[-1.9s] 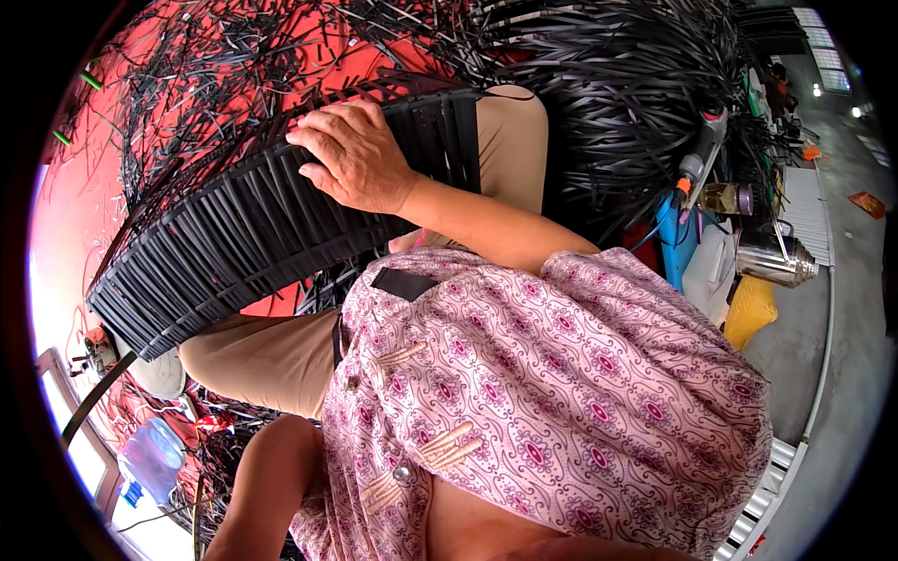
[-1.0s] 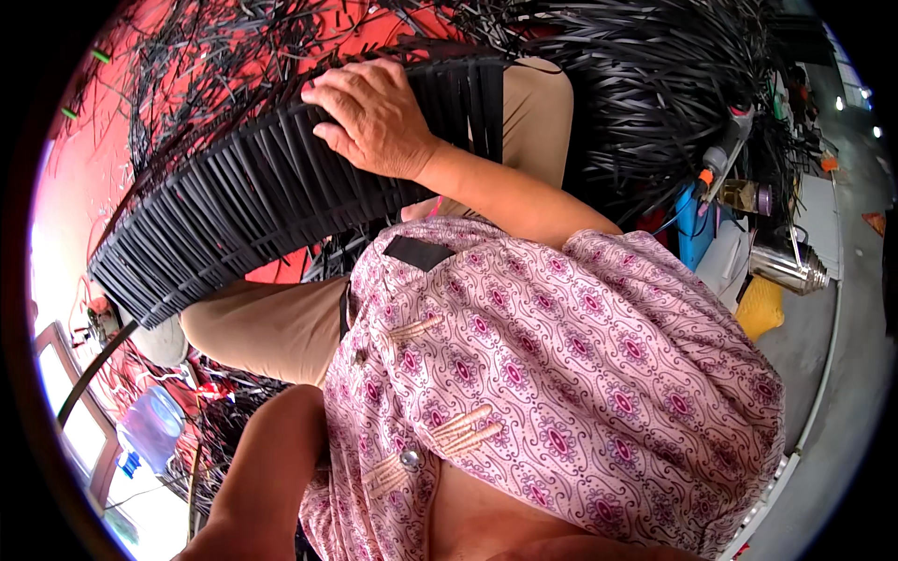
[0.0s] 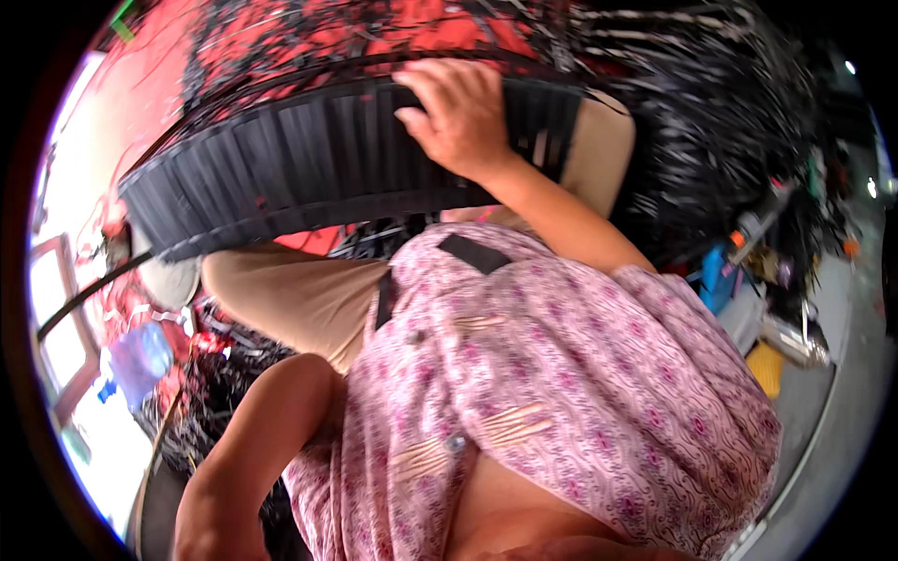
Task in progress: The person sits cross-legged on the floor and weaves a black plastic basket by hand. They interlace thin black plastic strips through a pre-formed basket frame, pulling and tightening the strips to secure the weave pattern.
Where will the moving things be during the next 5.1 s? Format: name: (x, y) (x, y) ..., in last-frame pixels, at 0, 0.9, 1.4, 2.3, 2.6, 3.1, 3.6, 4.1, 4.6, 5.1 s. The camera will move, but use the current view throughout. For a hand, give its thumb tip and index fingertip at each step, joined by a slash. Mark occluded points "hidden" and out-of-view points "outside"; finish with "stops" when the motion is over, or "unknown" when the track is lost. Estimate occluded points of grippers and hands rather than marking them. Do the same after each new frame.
black woven basket frame: (330, 157) (280, 170) (254, 181) (275, 147) (312, 135) (344, 161) (358, 157) (362, 146) (380, 141) (395, 125)
right hand: (403, 115)/(403, 78) (416, 100)/(415, 65) (411, 93)/(416, 68) (415, 29)/(422, 11) outside (284, 116)/(273, 97) (230, 183)/(234, 169) (227, 176)/(234, 164) (313, 96)/(308, 85) (308, 95)/(307, 89)

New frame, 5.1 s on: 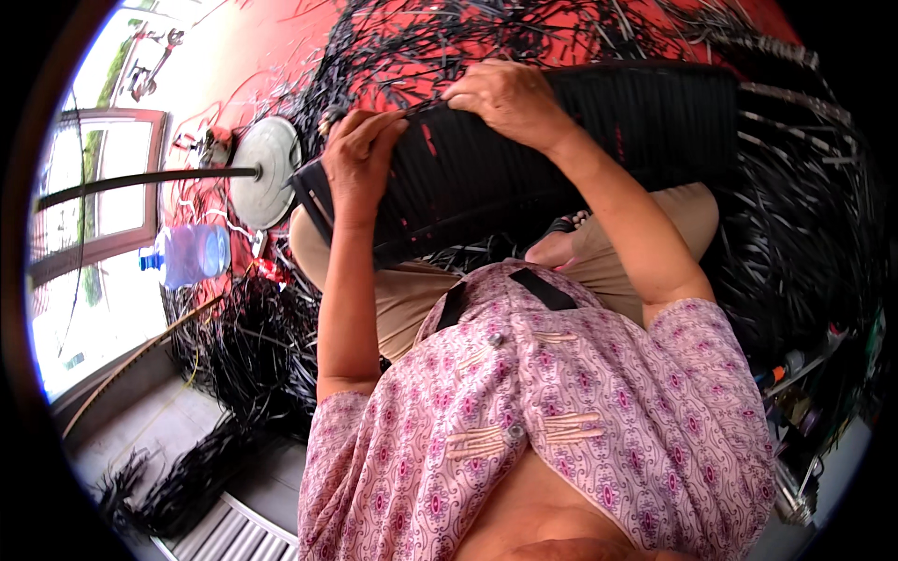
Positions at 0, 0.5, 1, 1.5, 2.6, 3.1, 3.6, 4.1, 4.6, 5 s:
black woven basket frame: (519, 157) (532, 148) (537, 150) (567, 134) (540, 112) (452, 160) (448, 173) (458, 181) (481, 184) (489, 185)
left hand: (401, 125)/(398, 114) (457, 100)/(451, 87) (499, 92)/(494, 83) (571, 83)/(566, 69) (559, 42)/(556, 37) (454, 82)/(451, 77) (520, 106)/(519, 96) (518, 110)/(516, 100) (587, 133)/(584, 117) (588, 130)/(584, 120)
right hand: (455, 100)/(455, 94) (560, 78)/(560, 68) (555, 78)/(555, 71) (620, 84)/(616, 70) (597, 48)/(597, 42) (551, 104)/(557, 81) (587, 124)/(593, 113) (602, 132)/(604, 121) (637, 147)/(635, 135) (650, 140)/(636, 133)

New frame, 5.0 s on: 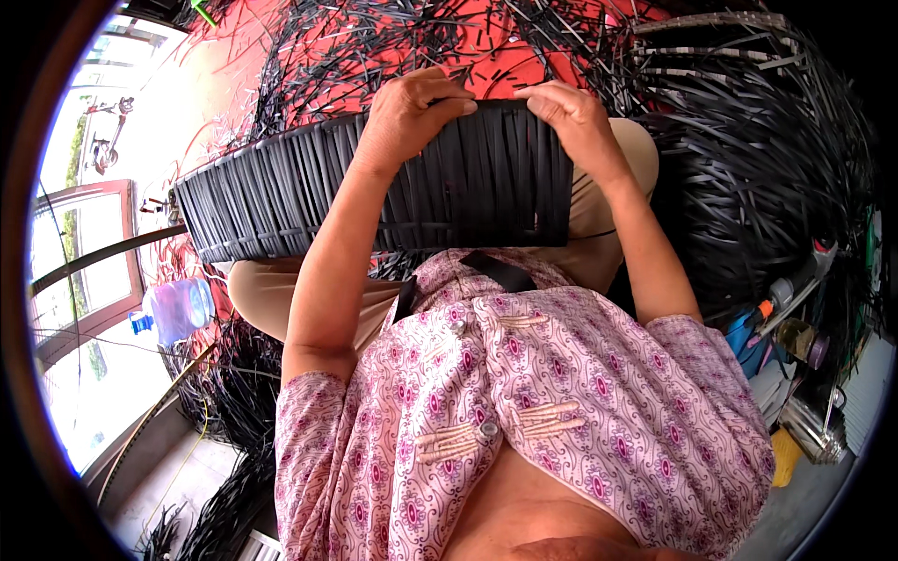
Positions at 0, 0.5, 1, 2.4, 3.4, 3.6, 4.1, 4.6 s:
black woven basket frame: (386, 185) (377, 181) (362, 182) (362, 171) (378, 169) (383, 165) (364, 157) (353, 163)
left hand: (468, 106)/(466, 97) (533, 110)/(529, 92) (540, 106)/(533, 97) (330, 92)/(319, 76) (479, 104)/(465, 73) (475, 100)/(463, 71) (432, 80)/(424, 64) (434, 82)/(425, 63)
right hand: (536, 96)/(525, 94) (572, 116)/(567, 101) (585, 105)/(582, 104) (522, 85)/(532, 83) (603, 287)/(605, 284) (612, 283)/(607, 282) (654, 272)/(648, 271) (645, 278)/(639, 279)

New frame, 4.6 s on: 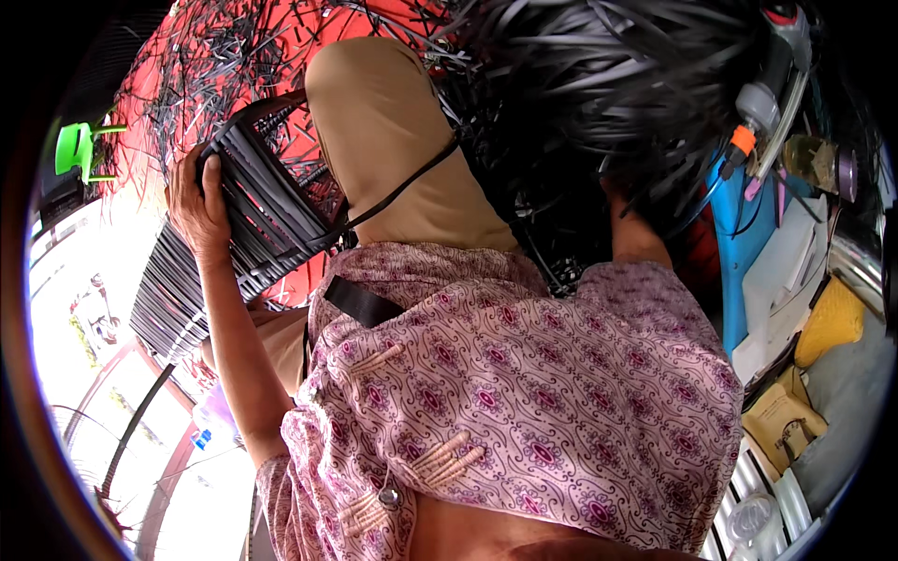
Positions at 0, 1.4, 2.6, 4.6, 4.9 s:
thin black plastic strip: hidden hidden (349, 290) (311, 289) (311, 284)
left hand: (211, 156)/(203, 141) (213, 164)/(200, 152) (275, 359)/(271, 352) (286, 315)/(282, 299) (279, 299)/(277, 293)
right hand: (610, 155)/(605, 158) (584, 162)/(586, 166) (489, 220)/(484, 204) (328, 265)/(339, 265) (335, 263)/(347, 261)

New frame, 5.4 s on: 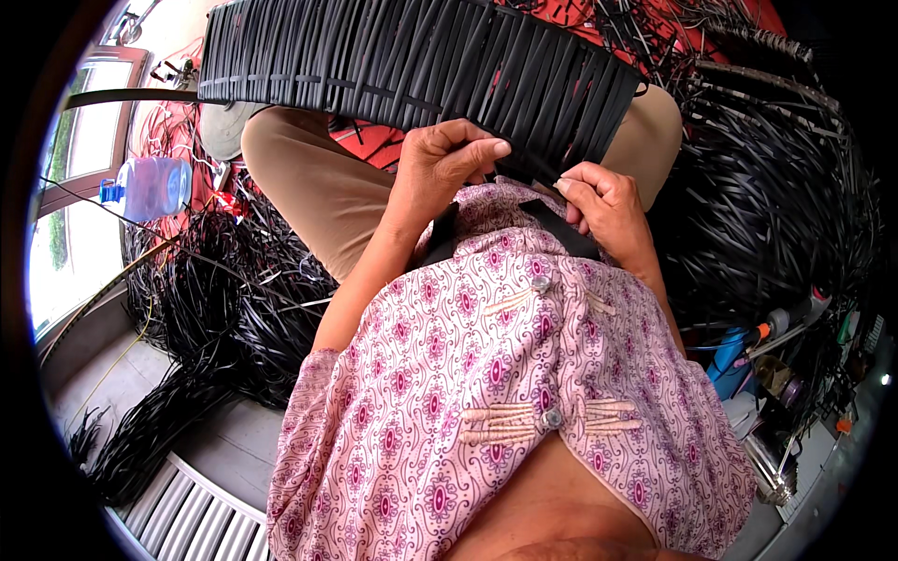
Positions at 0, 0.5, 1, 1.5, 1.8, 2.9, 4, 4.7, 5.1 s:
thin black plastic strip: (533, 168) (528, 173) (520, 173) (518, 176) (522, 171) (593, 190) (651, 163) (617, 172) (609, 165)
left hand: (502, 146)/(497, 148) (485, 161)/(497, 145) (481, 148)/(475, 132) (477, 154)/(463, 155) (475, 149)/(465, 154) (479, 112)/(471, 101) (652, 151)/(651, 135) (611, 161)/(613, 155) (565, 103)/(564, 107)
right hand: (563, 182)/(559, 191) (557, 186)/(550, 196) (551, 193)/(547, 199) (556, 194)/(552, 197) (561, 192)/(553, 198) (713, 245)/(715, 223) (642, 170)/(630, 160) (619, 182)/(608, 182) (644, 220)/(626, 207)

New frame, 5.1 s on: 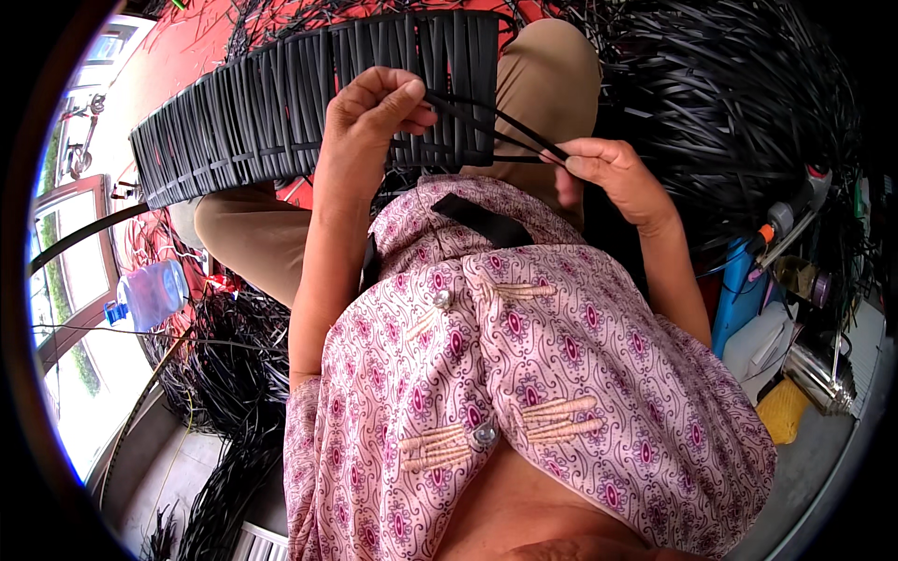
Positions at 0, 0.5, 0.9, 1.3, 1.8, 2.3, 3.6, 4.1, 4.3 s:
black woven basket frame: (312, 101) (312, 101) (312, 101) (313, 104) (312, 102) (305, 79) (312, 89) (306, 95) (298, 100)
thin black plastic strip: (498, 121) (494, 134) (496, 115) (527, 90) (529, 95) (500, 65) (490, 80) (490, 98) (501, 110)
left hand: (416, 83)/(420, 87) (454, 104)/(456, 110) (479, 94)/(482, 100) (495, 99)/(466, 85) (490, 94)/(463, 82) (489, 32)/(468, 43) (474, 81)/(474, 71) (437, 64)/(431, 63) (437, 47)/(426, 53)
right hand: (568, 161)/(545, 156) (530, 128)/(520, 109) (507, 122)/(499, 119) (539, 100)/(531, 104) (540, 105)/(531, 109) (505, 65)/(496, 73) (493, 79)/(494, 84) (461, 65)/(461, 47) (453, 57)/(446, 56)

